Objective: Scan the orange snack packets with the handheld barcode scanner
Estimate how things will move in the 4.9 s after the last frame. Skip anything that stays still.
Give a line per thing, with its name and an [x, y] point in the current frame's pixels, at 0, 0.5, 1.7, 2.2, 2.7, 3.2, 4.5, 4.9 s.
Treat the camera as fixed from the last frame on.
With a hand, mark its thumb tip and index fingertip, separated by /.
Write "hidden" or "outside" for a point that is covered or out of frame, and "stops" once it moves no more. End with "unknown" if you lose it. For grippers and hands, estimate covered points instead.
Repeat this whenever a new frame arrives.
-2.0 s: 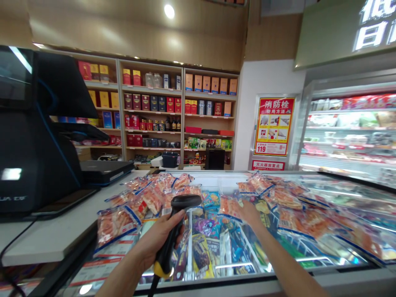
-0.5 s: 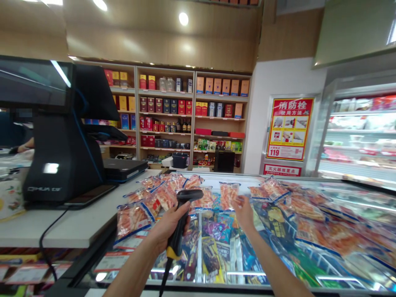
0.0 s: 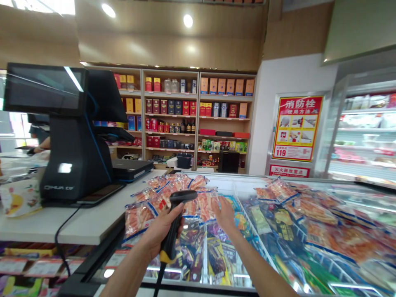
black and yellow barcode scanner: [174, 223] [205, 222] [206, 228] [203, 232] [203, 232] [168, 221] [200, 228] [201, 227]
orange snack packet: [209, 206] [217, 222] stops
orange snack packet: [266, 194] [266, 193] hidden [252, 195] [242, 194] [206, 190] stops
orange snack packet: hidden hidden hidden hidden hidden [267, 203] hidden [248, 189]
left hand: [184, 204]/[182, 216] [214, 206]/[213, 220] [216, 210]/[213, 223] [213, 212]/[211, 224] [212, 211]/[211, 224] [178, 201]/[177, 214] [212, 209]/[209, 220] [213, 209]/[210, 221]
right hand: [215, 202]/[217, 197] [261, 201]/[260, 195] unknown

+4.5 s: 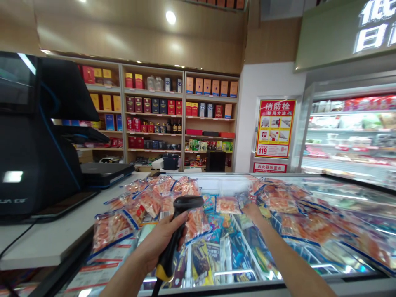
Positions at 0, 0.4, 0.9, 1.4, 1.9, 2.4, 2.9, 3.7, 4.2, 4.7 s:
black and yellow barcode scanner: [176, 233] [177, 232] [186, 237] [140, 228] [147, 236] [195, 241] [193, 238] [198, 245] [196, 244] [168, 231]
orange snack packet: hidden [230, 188] [229, 188] [204, 182] [181, 182] stops
orange snack packet: hidden hidden hidden hidden hidden [282, 201] [252, 197] [242, 203] [235, 206] [217, 205]
left hand: [189, 212]/[187, 224] [189, 212]/[187, 225] [196, 215]/[196, 227] [154, 206]/[152, 218] [160, 213]/[159, 225] [208, 221]/[207, 233] [206, 217]/[204, 230] [210, 221]/[206, 234] [208, 221]/[205, 233] [179, 211]/[177, 223]

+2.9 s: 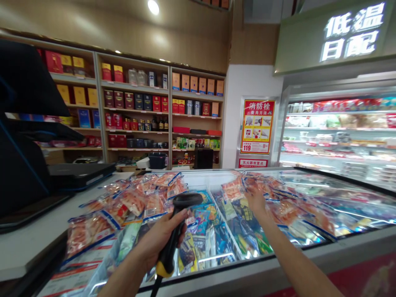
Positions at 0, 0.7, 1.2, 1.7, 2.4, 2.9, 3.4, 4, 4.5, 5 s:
black and yellow barcode scanner: [175, 229] [179, 235] [178, 235] [150, 226] [137, 233] [159, 232] [182, 237] [176, 239] [174, 242] [171, 233]
orange snack packet: [233, 190] [224, 195] [218, 199] [201, 199] [188, 196] [179, 193] stops
orange snack packet: hidden hidden hidden hidden hidden [260, 211] [270, 215] [240, 211] [222, 197] [212, 200]
left hand: [187, 209]/[185, 222] [191, 212]/[188, 225] [189, 212]/[186, 224] [162, 206]/[160, 218] [146, 211]/[147, 225] [169, 213]/[169, 226] [189, 224]/[190, 234] [183, 221]/[185, 232] [180, 221]/[183, 231] [180, 217]/[179, 230]

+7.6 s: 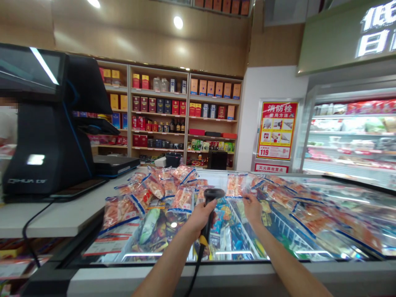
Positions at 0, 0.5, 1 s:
black and yellow barcode scanner: [208, 213] [212, 211] [198, 208]
orange snack packet: [236, 186] [237, 185] [225, 196]
left hand: [217, 200]/[215, 210] [220, 197]/[219, 205] [205, 194]/[203, 204]
right hand: [245, 198]/[242, 196] [245, 198]/[242, 196] [235, 202]/[233, 194]

